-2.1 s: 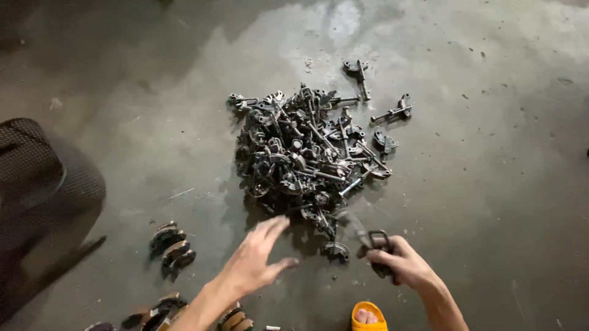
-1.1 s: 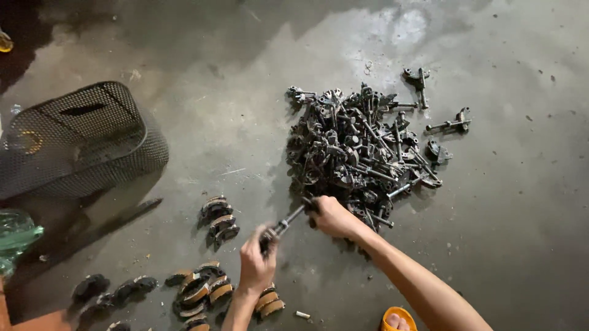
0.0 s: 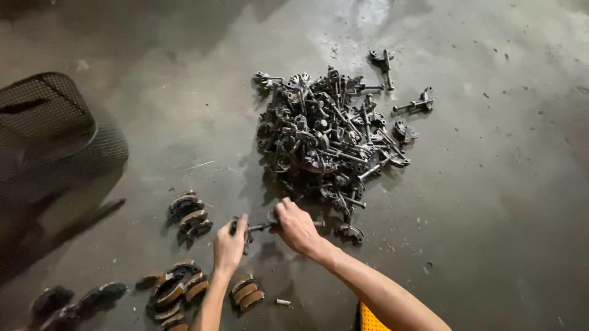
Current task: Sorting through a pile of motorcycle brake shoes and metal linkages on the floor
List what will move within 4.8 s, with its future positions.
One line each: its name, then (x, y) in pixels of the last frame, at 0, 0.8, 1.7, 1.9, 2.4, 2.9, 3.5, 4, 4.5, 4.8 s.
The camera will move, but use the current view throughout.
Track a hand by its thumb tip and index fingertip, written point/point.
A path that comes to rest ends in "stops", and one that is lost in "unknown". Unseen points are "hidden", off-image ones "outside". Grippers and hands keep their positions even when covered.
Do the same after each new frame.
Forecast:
dark bolt clamp with loop frame: (276, 219) (327, 259) (272, 192) (273, 186) (277, 202) (283, 204) (386, 153) (375, 191) (365, 229) (300, 185)
steel bolt clamp: (258, 227) (260, 208) (251, 204) stops
curved brake shoe: (239, 230) (239, 212) (240, 201) (242, 202) (288, 252) stops
clamp with shiny silver bolt: (377, 167) (377, 167) (377, 167) (377, 167) (377, 167) (377, 167) (377, 167) (373, 171) (325, 219) (241, 216)
curved brake shoe: hidden hidden hidden hidden hidden hidden hidden hidden (302, 212) (220, 233)
left hand: (245, 216)/(245, 231) (246, 207)/(241, 222) (246, 196)/(247, 211) (248, 212)/(246, 214) (266, 219)/(269, 222) (268, 230)/(274, 233) (275, 250)/(276, 242) (262, 241)/(264, 243) (312, 232)/(300, 187) (223, 229)/(230, 233)
right hand: (273, 225)/(279, 215) (324, 266)/(326, 272) (272, 199)/(278, 204) (274, 196)/(276, 199) (279, 207)/(285, 209) (295, 187)/(294, 194) (373, 157)/(371, 158) (373, 175)/(371, 180) (359, 220)/(354, 210) (303, 198)/(298, 186)

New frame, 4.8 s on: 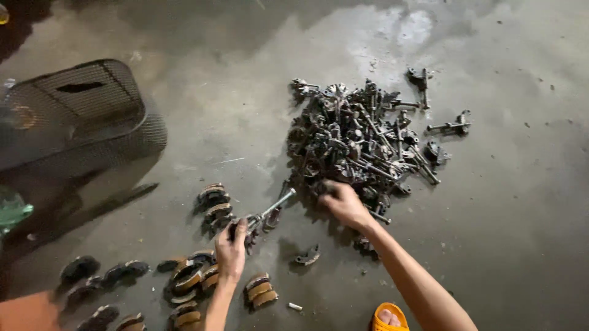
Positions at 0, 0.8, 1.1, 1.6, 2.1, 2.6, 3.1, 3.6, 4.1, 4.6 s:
dark bolt clamp with loop frame: (324, 189) (309, 197) (308, 199) (334, 185) (292, 231) (304, 255) (313, 240) (316, 220) (326, 201) (378, 241)
curved brake shoe: (307, 257) (307, 257) (307, 257) (307, 257) (307, 257) (307, 257) (307, 257) (307, 257) (307, 257) (325, 267)
clamp with shiny silver bolt: (265, 213) (274, 217) (269, 214) (276, 224) (264, 241) (278, 258) (297, 223) (307, 204) (273, 186) (273, 186)
curved brake shoe: (243, 227) (260, 227) (252, 221) (259, 228) (252, 225) (259, 241) (263, 227) (263, 237) (292, 232) (292, 232)
left hand: (246, 224)/(251, 228) (268, 226)/(259, 217) (256, 213)/(256, 215) (259, 218)/(265, 226) (266, 224)/(257, 224) (270, 253)/(272, 245) (265, 226)/(267, 221) (271, 234)/(271, 234) (285, 226)/(281, 215) (327, 272)/(326, 262)
right hand: (325, 202)/(321, 191) (308, 206)/(307, 208) (305, 207)/(303, 204) (326, 190)/(329, 178) (291, 247)/(296, 234) (302, 269)/(304, 272) (297, 253)/(302, 247) (303, 227)/(306, 225) (316, 208)/(318, 204) (371, 249)/(382, 236)

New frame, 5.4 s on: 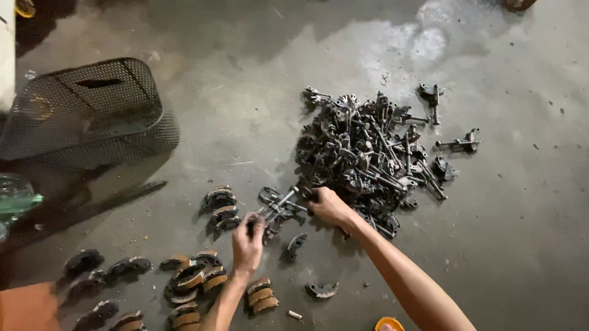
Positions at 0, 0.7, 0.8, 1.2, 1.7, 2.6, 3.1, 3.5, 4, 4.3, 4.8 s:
dark bolt clamp with loop frame: (311, 196) (317, 189) (316, 194) (303, 217) (331, 228) (325, 214) (364, 256) (359, 278) (359, 279) (356, 279) (332, 271)
steel bolt clamp: (275, 208) (267, 216) (271, 212) (282, 222) (273, 196) (279, 192) stops
curved brake shoe: (255, 223) (251, 219) (249, 218) (264, 220) (257, 207) (276, 225) (311, 262) stops
stack of worn brake shoes: (219, 197) (219, 197) (219, 197) (219, 197) (219, 197) (219, 197) (219, 197) (219, 191) (216, 176) stops
left hand: (261, 222)/(267, 218) (255, 198)/(245, 209) (254, 207)/(248, 211) (269, 211)/(265, 225) (269, 213)/(258, 216) (280, 233)/(278, 232) (240, 222)/(239, 214) (214, 194)/(220, 174) (208, 172)/(214, 162) (207, 178)/(209, 157) (223, 215)/(228, 199)
right hand: (311, 206)/(307, 205) (310, 195)/(307, 181) (313, 199)/(309, 188) (307, 221)/(302, 212) (327, 221)/(327, 228) (324, 223)/(323, 212) (363, 259)/(364, 256) (363, 278)/(360, 275) (363, 279)/(362, 278) (363, 275)/(359, 275) (331, 272)/(327, 277)

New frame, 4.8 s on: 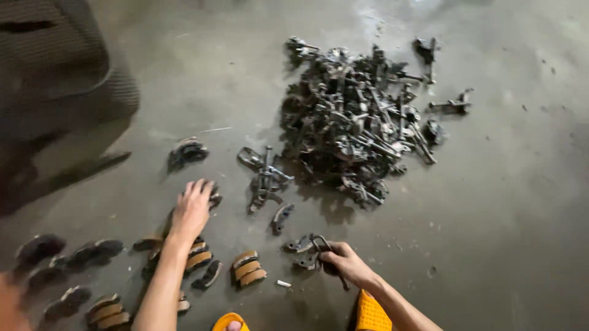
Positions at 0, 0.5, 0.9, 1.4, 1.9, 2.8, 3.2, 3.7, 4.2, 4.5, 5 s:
dark bolt clamp with loop frame: (327, 255) (392, 207) (393, 210) (395, 214) (437, 236) (460, 178) (470, 154) (386, 200) (333, 171) (328, 177) (348, 191)
brake shoe with bolt clamp: (363, 191) (363, 191) (356, 186) (360, 211) (410, 214) (410, 179) stops
brake shoe with bolt clamp: (420, 143) (420, 143) (420, 143) (420, 143) (420, 143) (428, 138) (458, 144) (375, 194) (296, 201) stops
left hand: (206, 201)/(211, 183) (245, 228)/(237, 208) (298, 251)/(299, 237) (318, 242)/(321, 235) (293, 256)/(295, 250) (313, 213)/(308, 198) (307, 213)/(302, 205) (336, 190)/(340, 195) (297, 208)/(292, 197) (294, 207)/(282, 196) (294, 197)/(289, 207)
right hand: (325, 256)/(322, 261) (378, 212)/(376, 209) (352, 191)/(356, 188) (377, 221)/(381, 232) (424, 229)/(421, 241) (424, 139)/(423, 133) (457, 149)/(453, 153) (377, 201)/(372, 185) (329, 182)/(321, 180) (324, 184)/(320, 190) (346, 198)/(338, 185)

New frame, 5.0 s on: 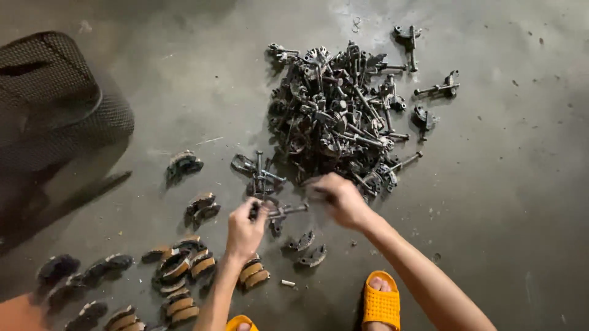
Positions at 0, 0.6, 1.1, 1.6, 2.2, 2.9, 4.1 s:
dark bolt clamp with loop frame: (322, 194) (322, 243) (361, 207) (375, 241) (328, 214) (345, 206) (308, 202)
brake shoe with bolt clamp: (270, 212) (296, 243) (301, 211) (296, 205) (314, 204) (312, 199) (253, 219)
left hand: (269, 205)/(266, 215) (299, 244)/(296, 240) (302, 220)/(301, 210) (281, 214)/(283, 210) (310, 212)/(309, 208) (314, 208)/(313, 201) (255, 211)/(263, 212)
right hand: (321, 201)/(312, 189) (325, 253)/(323, 252) (353, 210)/(351, 210) (375, 243)/(374, 236) (334, 223)/(342, 224) (342, 217)/(343, 219) (303, 213)/(301, 207)

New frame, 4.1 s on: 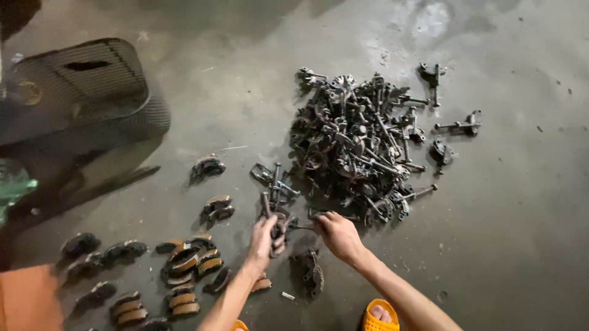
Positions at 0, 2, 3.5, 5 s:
dark bolt clamp with loop frame: (327, 216) hidden (355, 229) (394, 163)
left hand: (275, 218)/(282, 219) (59, 205)/(65, 211) (358, 168)/(357, 163) (342, 151)/(342, 162)

